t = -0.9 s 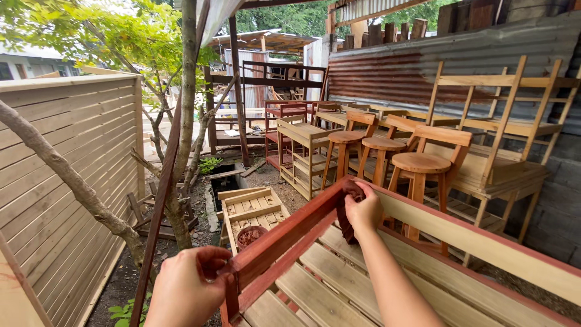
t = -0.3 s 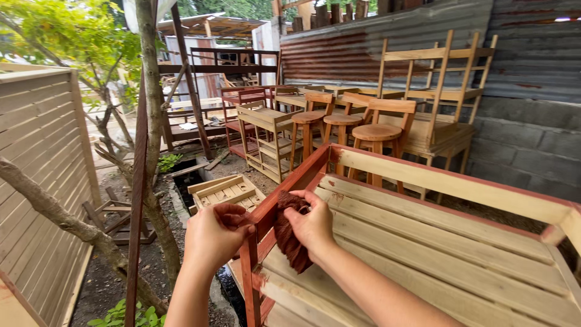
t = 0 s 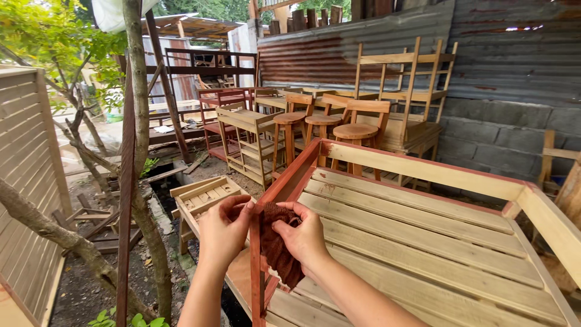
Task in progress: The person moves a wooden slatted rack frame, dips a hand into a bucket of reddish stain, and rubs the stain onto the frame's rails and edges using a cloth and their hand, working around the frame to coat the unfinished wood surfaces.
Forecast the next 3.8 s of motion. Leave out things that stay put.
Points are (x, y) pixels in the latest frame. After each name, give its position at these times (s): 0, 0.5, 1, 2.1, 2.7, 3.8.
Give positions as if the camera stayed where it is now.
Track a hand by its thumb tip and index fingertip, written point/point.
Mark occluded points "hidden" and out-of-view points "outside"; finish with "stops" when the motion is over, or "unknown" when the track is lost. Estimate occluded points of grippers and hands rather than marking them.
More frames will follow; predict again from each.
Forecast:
red-stained cloth: (280, 245) (326, 262) (396, 183) (342, 149) (384, 171) (420, 178)
left hand: (251, 204)/(247, 197) (317, 253)/(310, 236) (403, 199)/(384, 169) (357, 199)/(347, 185) (346, 206)/(336, 193) (336, 197)/(329, 182)
right hand: (274, 225)/(274, 210) (330, 235)/(335, 224) (398, 169)/(399, 173) (329, 158)/(323, 152) (380, 183)/(370, 176) (415, 193)/(404, 187)

